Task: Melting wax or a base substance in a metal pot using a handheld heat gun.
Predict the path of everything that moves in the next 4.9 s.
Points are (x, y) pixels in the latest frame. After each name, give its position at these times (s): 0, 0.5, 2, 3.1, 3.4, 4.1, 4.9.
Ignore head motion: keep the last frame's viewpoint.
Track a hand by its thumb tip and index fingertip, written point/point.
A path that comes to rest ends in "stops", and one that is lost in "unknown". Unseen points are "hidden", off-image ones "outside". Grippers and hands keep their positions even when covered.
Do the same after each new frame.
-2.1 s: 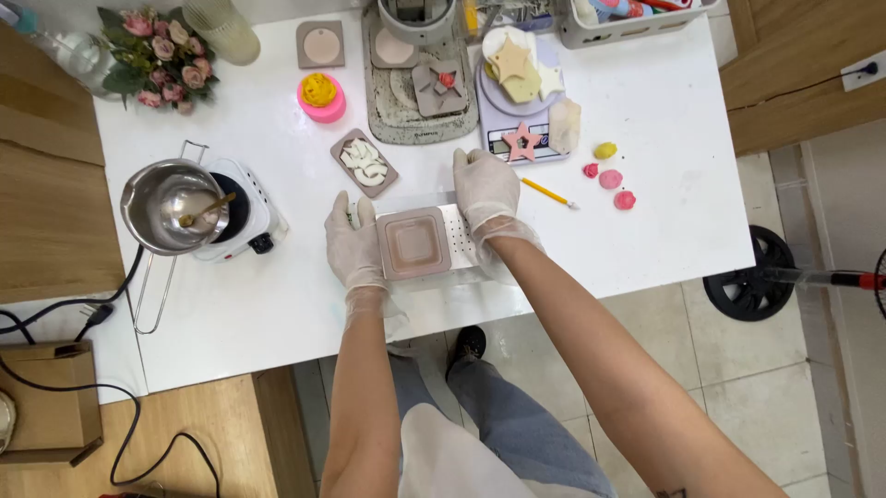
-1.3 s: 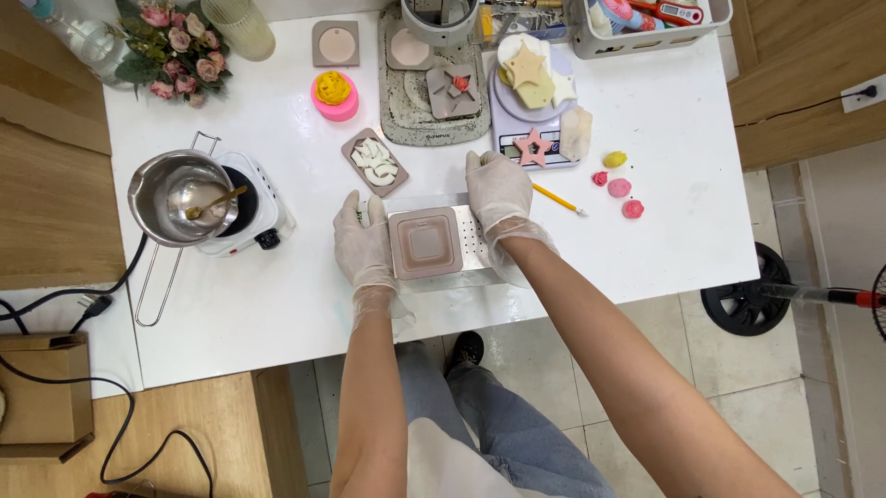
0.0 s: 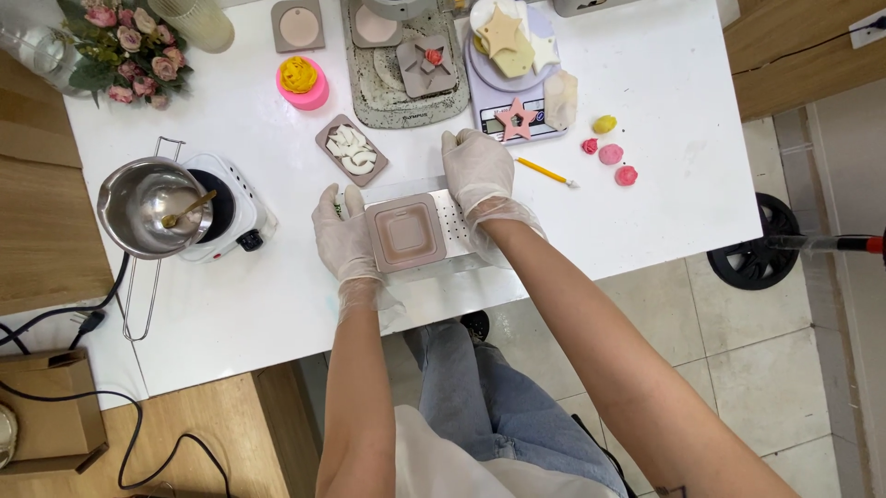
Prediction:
left hand: (353, 188)/(336, 187) (353, 187)/(337, 187) (354, 188)/(338, 188) (353, 181)/(336, 183) (354, 179)/(336, 182) (346, 184)/(331, 186) (291, 273)/(294, 257)
right hand: (445, 134)/(457, 152) (446, 134)/(457, 150) (450, 135)/(462, 150) (450, 132)/(462, 148) (452, 134)/(465, 150) (447, 133)/(457, 155) (439, 144)/(447, 168)

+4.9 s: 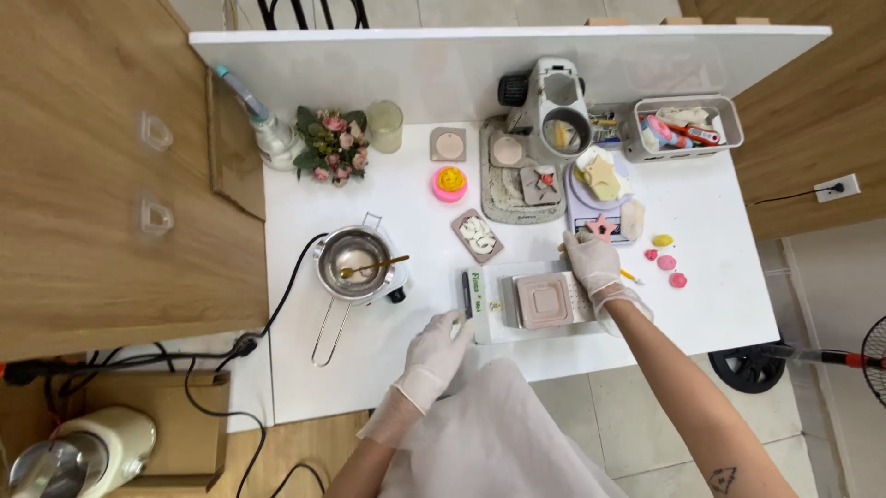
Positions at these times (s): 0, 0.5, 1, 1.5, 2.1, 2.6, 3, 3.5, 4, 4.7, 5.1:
steel melting pot with wire handle: (353, 263) (353, 263) (370, 251) (367, 253) (376, 250) stops
gold stirring spoon: (374, 266) (374, 266) (371, 252) (381, 248) (389, 233) (372, 250) (379, 242) (372, 236) (376, 244) (380, 245) (379, 250)
left hand: (467, 322)/(454, 309) (352, 329)/(317, 307) (337, 325)/(355, 325) (333, 318)/(350, 317) (335, 313)/(356, 319) stops
right hand: (565, 234)/(563, 251) (433, 250)/(444, 228) (373, 236)/(382, 236) (368, 231)/(381, 243) (371, 224)/(391, 232) (358, 244)/(369, 250) (364, 230)/(378, 247) (356, 231)/(369, 238) (359, 235)/(378, 239) (363, 240)/(376, 247) (362, 245)/(376, 246)

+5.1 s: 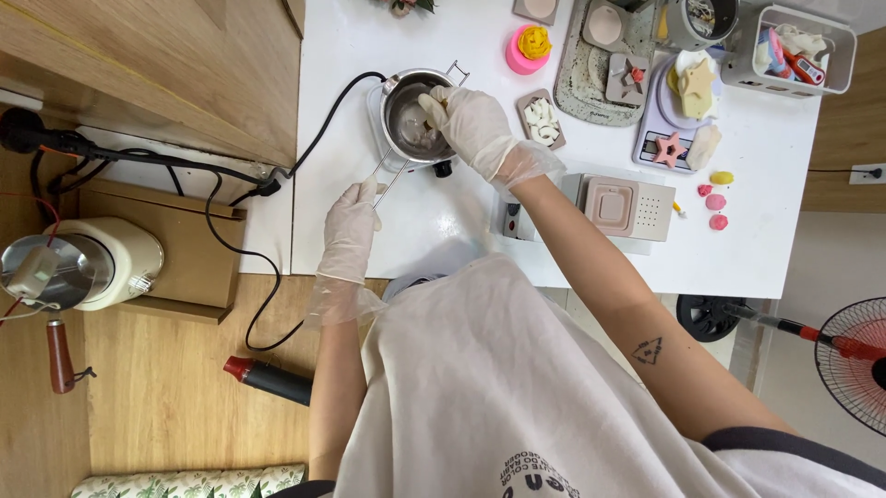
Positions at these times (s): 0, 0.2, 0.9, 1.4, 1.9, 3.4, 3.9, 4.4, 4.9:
right hand: (422, 99)/(434, 108) (421, 98)/(434, 113) (425, 103)/(438, 116) (429, 92)/(440, 111) (426, 102)/(438, 122) (426, 106)/(437, 123) (423, 112)/(437, 121) (417, 118)/(432, 121) (424, 116)/(429, 110)

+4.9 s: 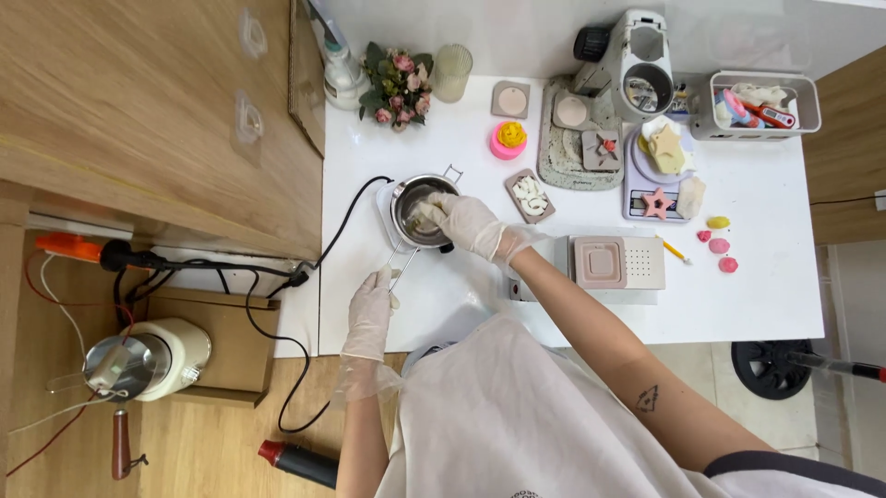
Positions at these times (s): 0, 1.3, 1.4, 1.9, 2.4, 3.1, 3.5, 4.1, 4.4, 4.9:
gold stirring spoon: (424, 216) (441, 216) (445, 200) (439, 214) (429, 194) (435, 206) (440, 202) (438, 205) stops
left hand: (386, 268)/(401, 274) (387, 269)/(402, 272) (387, 268)/(402, 272) (388, 266)/(401, 272) (390, 269)/(401, 272) (392, 269)/(402, 271) (390, 271)/(399, 269) (376, 267)/(387, 263) stops
right hand: (425, 208)/(431, 203) (434, 212)/(446, 219) (441, 197)/(447, 201) (437, 201)/(447, 208) (430, 191)/(430, 198) (435, 191)/(444, 201) (437, 183)/(445, 188) (441, 193)/(453, 204) (441, 198)/(455, 208) (434, 199)/(445, 205)

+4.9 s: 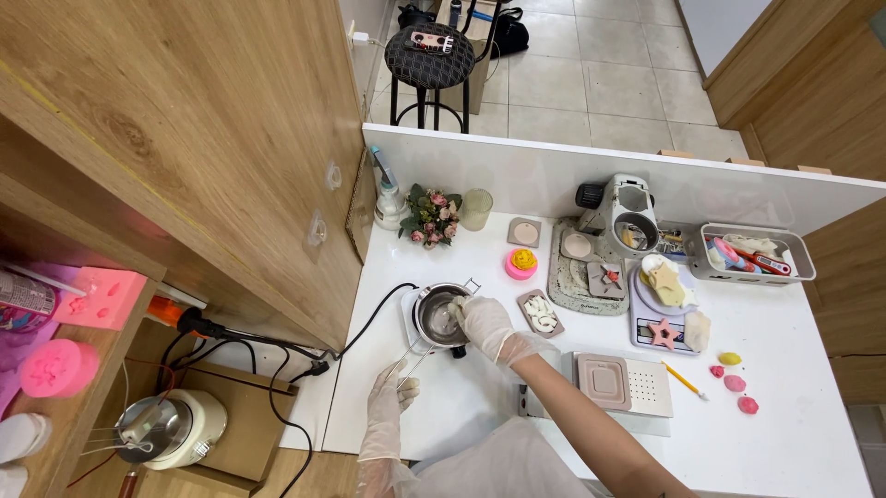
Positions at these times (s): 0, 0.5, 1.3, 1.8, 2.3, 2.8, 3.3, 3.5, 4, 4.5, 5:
gold stirring spoon: (453, 317) (446, 309) (457, 312) (461, 310) (464, 313) (469, 313) (471, 303) (468, 307) (467, 310) (466, 319) (456, 315)
left hand: (394, 371)/(403, 364) (391, 368)/(400, 360) (410, 369)/(381, 352) (414, 373)/(404, 359) (409, 368)/(406, 363) (404, 367)/(402, 362) (408, 371)/(402, 365) (412, 367)/(407, 363) (418, 369)/(421, 371) (416, 371)/(422, 371) (410, 374)/(419, 375)
right hand: (451, 307)/(461, 312) (447, 310)/(455, 314) (453, 311)/(464, 318) (456, 306)/(459, 307) (463, 307)/(463, 312) (469, 304)/(465, 312) (470, 299)/(467, 307) (465, 302)/(461, 314) (473, 302)/(472, 312) (466, 308)/(466, 323) (460, 309)/(458, 320)

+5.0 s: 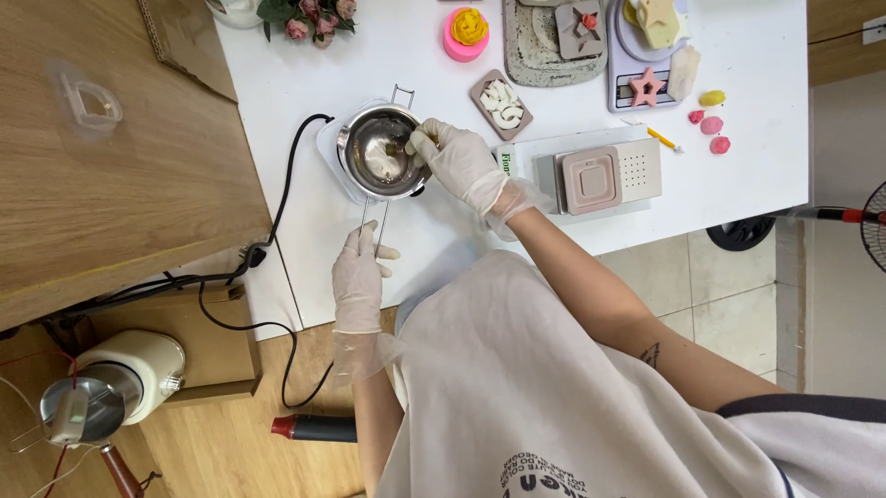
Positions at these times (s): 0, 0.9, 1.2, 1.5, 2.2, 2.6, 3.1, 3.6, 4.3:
gold stirring spoon: (410, 147) (400, 162) (409, 153) (402, 157) (387, 160) stops
left hand: (367, 231)/(378, 225) (366, 232)/(374, 225) (363, 232)/(369, 225) (363, 236)/(372, 231) (359, 255)/(340, 254) (376, 250)/(339, 255) (495, 220)/(462, 213) (547, 211)/(515, 201) (611, 191)/(568, 186)
right hand: (414, 137)/(413, 151) (415, 173)/(418, 171) (423, 167)/(423, 160) (412, 171)/(411, 164) (563, 150)/(559, 146) (590, 128)/(596, 111) (603, 122)/(591, 125) (597, 140)/(587, 144) (624, 146)/(617, 139)

